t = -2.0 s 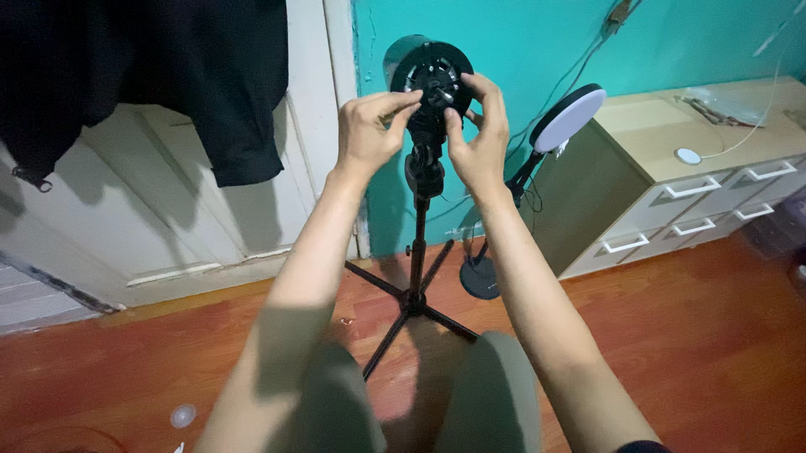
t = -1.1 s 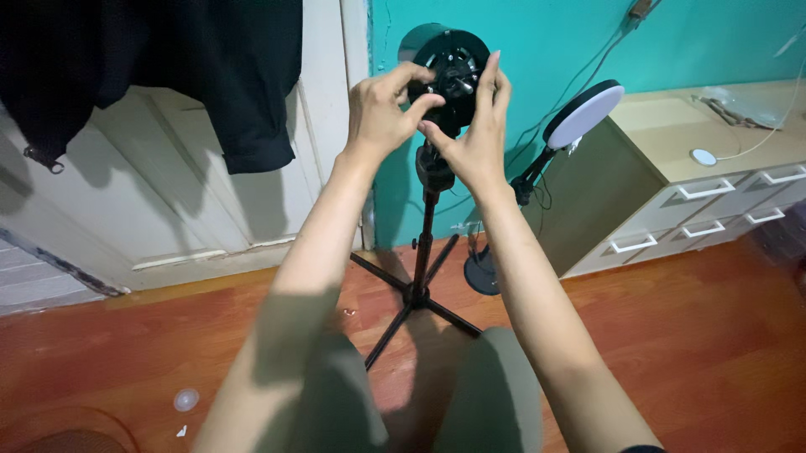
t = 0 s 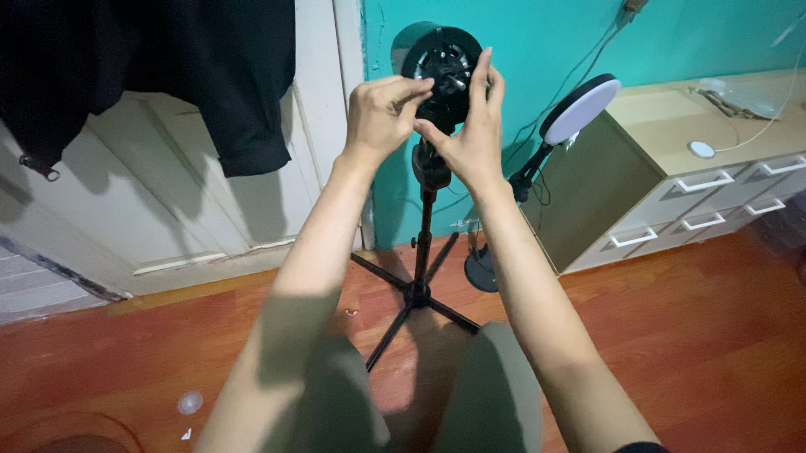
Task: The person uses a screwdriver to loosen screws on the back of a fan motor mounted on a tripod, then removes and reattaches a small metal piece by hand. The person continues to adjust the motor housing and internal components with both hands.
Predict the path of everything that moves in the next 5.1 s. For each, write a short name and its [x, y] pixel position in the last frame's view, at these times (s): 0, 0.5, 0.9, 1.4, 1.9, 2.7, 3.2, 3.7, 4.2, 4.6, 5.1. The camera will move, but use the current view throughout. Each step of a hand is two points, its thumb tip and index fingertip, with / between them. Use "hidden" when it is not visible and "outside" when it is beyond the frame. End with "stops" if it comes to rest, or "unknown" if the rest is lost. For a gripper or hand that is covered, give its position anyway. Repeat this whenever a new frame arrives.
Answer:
left hand: [426, 90]/[433, 77] [437, 90]/[422, 86] [436, 93]/[417, 88] [431, 87]/[419, 90] [376, 126]/[394, 146] [430, 120]/[442, 142] [422, 106]/[449, 135] [420, 104]/[453, 132] [418, 104]/[452, 132] [417, 102]/[451, 127] [417, 103]/[454, 123]
right hand: [416, 125]/[494, 48] [469, 76]/[477, 81] [473, 77]/[481, 77] [475, 74]/[479, 75] [472, 79]/[483, 81] [477, 79]/[482, 76] stops

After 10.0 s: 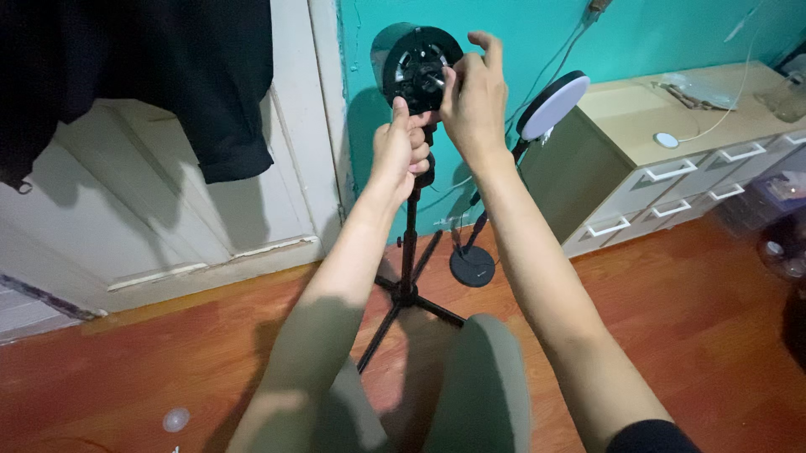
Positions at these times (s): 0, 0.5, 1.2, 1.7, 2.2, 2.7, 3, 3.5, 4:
bunch of small silver screws: hidden hidden hidden hidden hidden hidden hidden [421, 188] [411, 224]
small silver screw: hidden hidden hidden hidden [446, 72] [449, 73] [446, 103] [440, 154] [427, 189]
left hand: [397, 97]/[436, 114] [396, 98]/[435, 116] [397, 98]/[436, 115] [397, 98]/[437, 115] [398, 97]/[437, 116] [399, 96]/[439, 114] [400, 96]/[440, 113] [399, 156]/[432, 159] [390, 198]/[427, 190]
right hand: [451, 71]/[460, 75] [452, 72]/[460, 75] [450, 75]/[457, 77] [449, 74]/[459, 80] [450, 73]/[465, 75] [453, 75]/[465, 73] [459, 78]/[463, 74] [447, 158]/[451, 151] [438, 202]/[434, 184]

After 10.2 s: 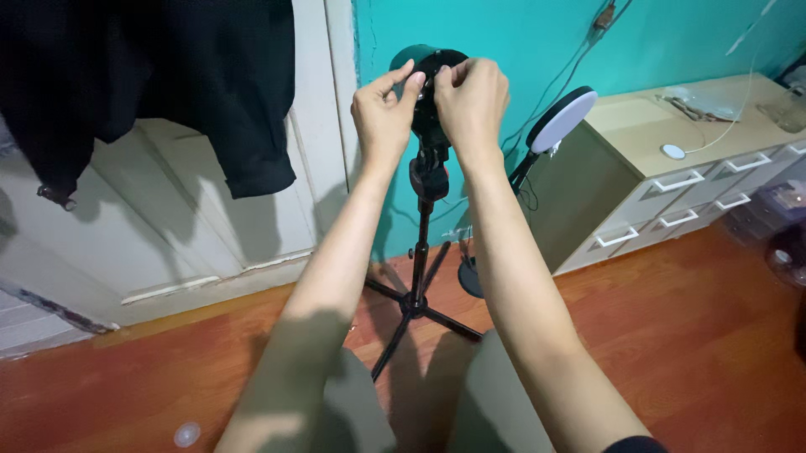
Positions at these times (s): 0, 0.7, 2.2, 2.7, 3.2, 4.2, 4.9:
left hand: [419, 74]/[407, 60] [421, 77]/[410, 64] [433, 80]/[423, 68] stops
right hand: [444, 68]/[452, 82] [442, 78]/[457, 84] [453, 81]/[472, 84] [455, 82]/[468, 80] [451, 80]/[466, 89] [457, 79]/[470, 82] [460, 82]/[472, 79]

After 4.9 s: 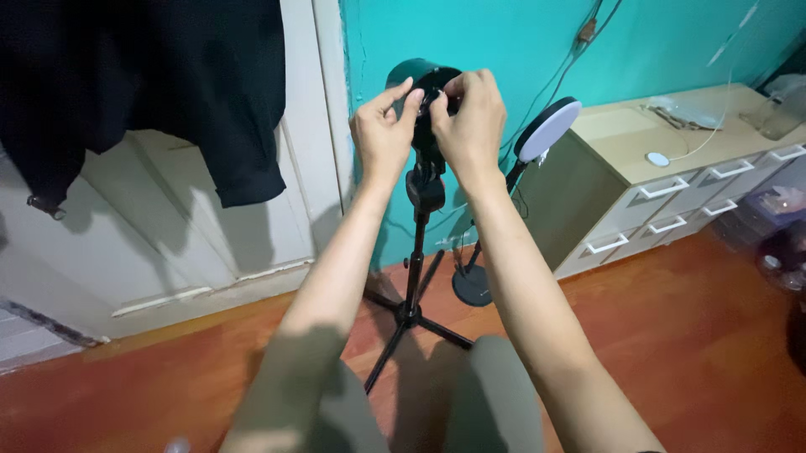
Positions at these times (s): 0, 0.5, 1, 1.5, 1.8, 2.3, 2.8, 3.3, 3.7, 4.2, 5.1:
bunch of small silver screws: hidden hidden [367, 273] [209, 394] outside hidden hidden hidden hidden hidden hidden
small silver screw: [442, 92] [460, 105] hidden hidden hidden hidden hidden hidden hidden hidden hidden
left hand: [417, 91]/[408, 79] [387, 118]/[382, 108] [344, 253]/[376, 238] [170, 390]/[209, 350] outside outside outside outside outside outside [239, 412]/[262, 398]
right hand: [443, 95]/[454, 92] [462, 107]/[469, 109] [378, 266]/[373, 248] [235, 339]/[202, 344] outside outside outside outside outside outside [323, 385]/[311, 376]

